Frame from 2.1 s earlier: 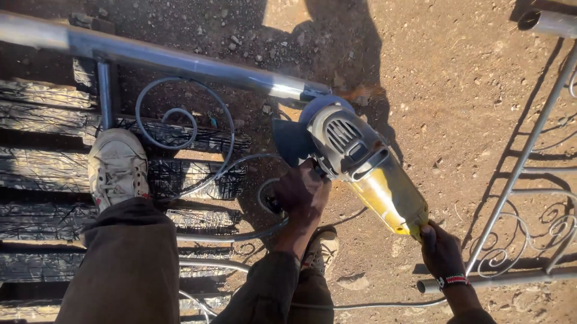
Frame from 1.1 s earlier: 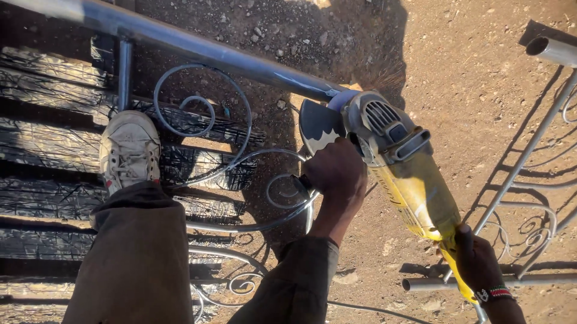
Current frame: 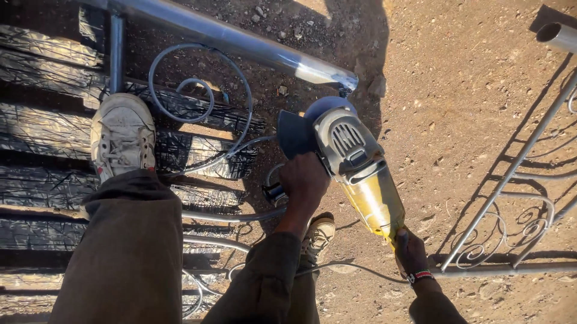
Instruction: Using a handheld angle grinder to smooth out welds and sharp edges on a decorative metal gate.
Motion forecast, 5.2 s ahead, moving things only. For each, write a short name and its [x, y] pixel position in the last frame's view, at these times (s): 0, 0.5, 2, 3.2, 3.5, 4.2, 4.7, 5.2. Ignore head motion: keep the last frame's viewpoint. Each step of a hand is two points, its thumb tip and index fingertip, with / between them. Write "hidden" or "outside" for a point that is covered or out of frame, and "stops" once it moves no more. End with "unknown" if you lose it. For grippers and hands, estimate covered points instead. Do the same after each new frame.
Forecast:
yellow and grey angle grinder: [363, 176] [374, 170] [377, 174] [376, 171] [390, 182] [405, 182] [393, 154] [388, 138]
left hand: [323, 172]/[319, 169] [324, 175]/[316, 176] [342, 178]/[331, 183] [337, 174]/[329, 180] [345, 178]/[334, 187] [357, 171]/[351, 175] [332, 160]/[323, 166] [327, 153]/[313, 157]
right hand: [404, 229]/[398, 245] [422, 219]/[412, 223] [421, 214]/[407, 212] [429, 213]/[417, 218] [452, 229]/[441, 250] [452, 230]/[446, 257] [468, 197]/[463, 220] [480, 172]/[473, 196]

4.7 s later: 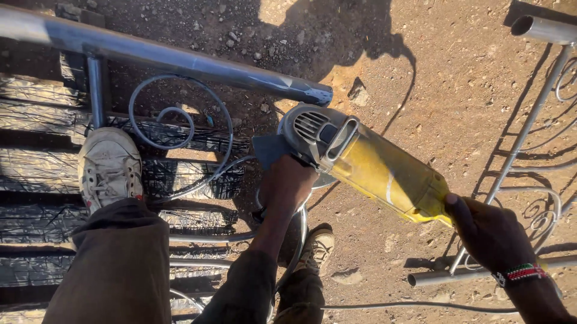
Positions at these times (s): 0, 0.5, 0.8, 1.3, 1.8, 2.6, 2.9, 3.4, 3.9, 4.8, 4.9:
yellow and grey angle grinder: [371, 164] [362, 149] [385, 182] [368, 177] [379, 176] [358, 221] [364, 200] [369, 196] [366, 197] [456, 110] [457, 83]
left hand: [311, 175]/[304, 181] [305, 169]/[293, 173] [322, 188]/[314, 192] [318, 188]/[306, 190] [328, 185]/[317, 187] [329, 202]/[326, 208] [336, 182]/[333, 188] [353, 177]/[351, 179] [364, 182]/[359, 180] [369, 82]/[363, 86] [364, 60]/[363, 65]
right hand: [450, 201]/[449, 224] [453, 176]/[453, 200] [467, 240]/[461, 236] [418, 239]/[427, 224] [424, 234]/[434, 227] [359, 283]/[364, 280] [358, 257]/[363, 256] [345, 252]/[349, 251] [346, 254]/[349, 251] [510, 156]/[501, 152] [519, 128]/[510, 126]

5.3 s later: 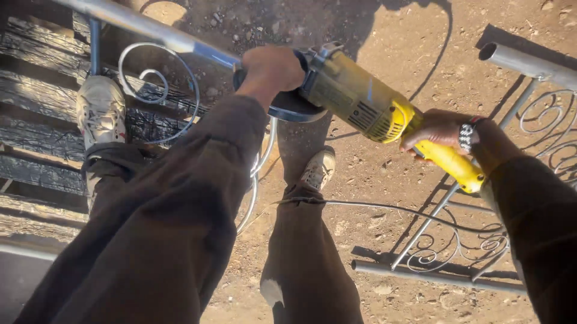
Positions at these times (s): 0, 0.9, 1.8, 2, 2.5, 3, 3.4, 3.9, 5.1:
yellow and grey angle grinder: [367, 103] [337, 121] [350, 87] [348, 93] [336, 90] [325, 106] [311, 155] [310, 172] [302, 173]
left hand: [295, 69]/[282, 71] [277, 120]/[279, 100] [252, 1]/[269, 14] [250, 10]/[263, 18] [242, 25]/[249, 35] [246, 75]/[240, 85] [216, 160]/[228, 168] [281, 129]/[276, 139] [260, 184]/[252, 181]
right hand: [401, 150]/[401, 146] [369, 181]/[375, 178] [441, 132]/[441, 131] [436, 137]/[438, 137] [425, 135]/[425, 133] [398, 170]/[399, 166] [349, 214]/[355, 206] [315, 237]/[319, 235] [348, 227]/[353, 211]

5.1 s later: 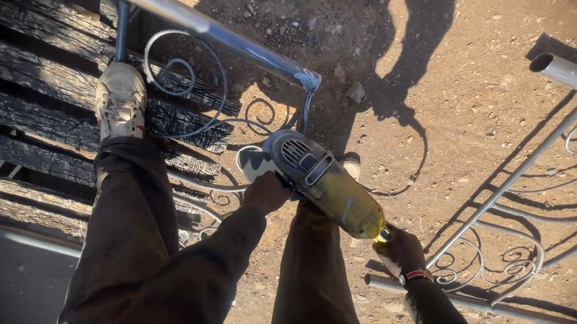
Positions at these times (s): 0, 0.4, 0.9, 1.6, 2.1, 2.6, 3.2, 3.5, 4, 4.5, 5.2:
yellow and grey angle grinder: [330, 187] [341, 168] [249, 157] [218, 101] [210, 96] [218, 100] [213, 92] [226, 101] [208, 96] [136, 67] [125, 61]
left hand: [288, 198]/[277, 193] [284, 166]/[280, 168] [201, 134]/[199, 138] [147, 79]/[163, 88] [147, 88]/[151, 94] [151, 104]/[159, 109] [154, 97]/[162, 102] [166, 109]/[175, 116] [140, 97]/[148, 104] [69, 69]/[79, 80] [57, 63]/[70, 74]
right hand: [374, 249]/[379, 231] [375, 230]/[384, 218] [295, 200]/[283, 224] [276, 139]/[271, 171] [260, 133]/[262, 166] [278, 137]/[286, 158] [270, 129]/[287, 134] [285, 139]/[297, 151] [267, 129]/[280, 154] [195, 100]/[217, 122] [188, 88]/[215, 109]

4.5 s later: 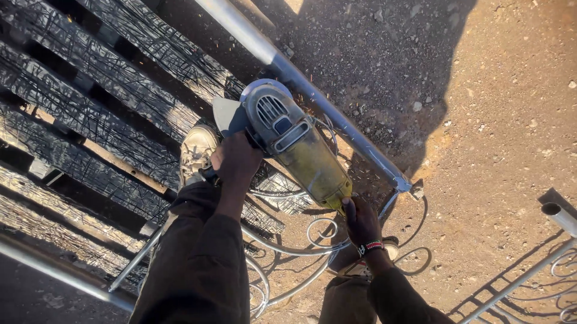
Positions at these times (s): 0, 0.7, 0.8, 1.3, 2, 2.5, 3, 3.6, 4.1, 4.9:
yellow and grey angle grinder: [304, 153] [303, 150] [310, 145] [306, 156] [307, 160] [306, 173] [312, 164] [294, 155] [300, 138] [313, 147]
left hand: [253, 143]/[252, 151] [253, 140]/[251, 146] [255, 139]/[254, 145] [259, 146]/[258, 150] [253, 145]/[251, 148] [263, 135]/[269, 144] [261, 140]/[260, 142] [243, 140]/[245, 147] [246, 134]/[248, 140] [259, 141]/[260, 153]
right hand: [346, 194]/[343, 208] [354, 189]/[354, 202] [359, 189]/[356, 201] [357, 193]/[357, 204] [342, 211]/[332, 220] [336, 219]/[319, 228] [349, 211]/[328, 227] [339, 202]/[338, 216] [351, 177]/[356, 194] [370, 183]/[374, 195]

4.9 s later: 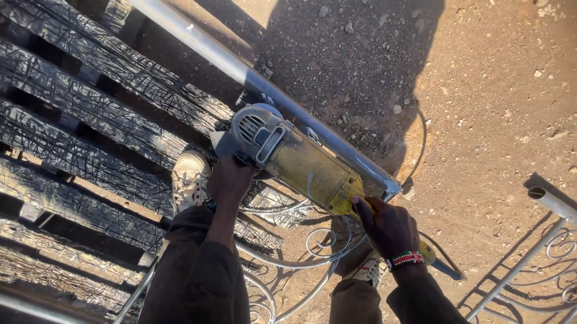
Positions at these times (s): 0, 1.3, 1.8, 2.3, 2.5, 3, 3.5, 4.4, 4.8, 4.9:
yellow and grey angle grinder: [299, 162] [285, 190] [284, 153] [286, 165] [297, 165] [280, 207] [266, 221] [278, 207] [281, 203] [286, 202]
left hand: [247, 162]/[249, 173] [249, 154]/[247, 161] [229, 149]/[224, 153] unknown
right hand: [357, 192]/[363, 202] [305, 243]/[287, 263] [335, 200]/[330, 225] [333, 196]/[344, 229] [347, 198]/[363, 228] [328, 225]/[332, 227] [321, 229]/[333, 232] [326, 216]/[339, 222] [343, 199]/[349, 203] [344, 201]/[355, 208]

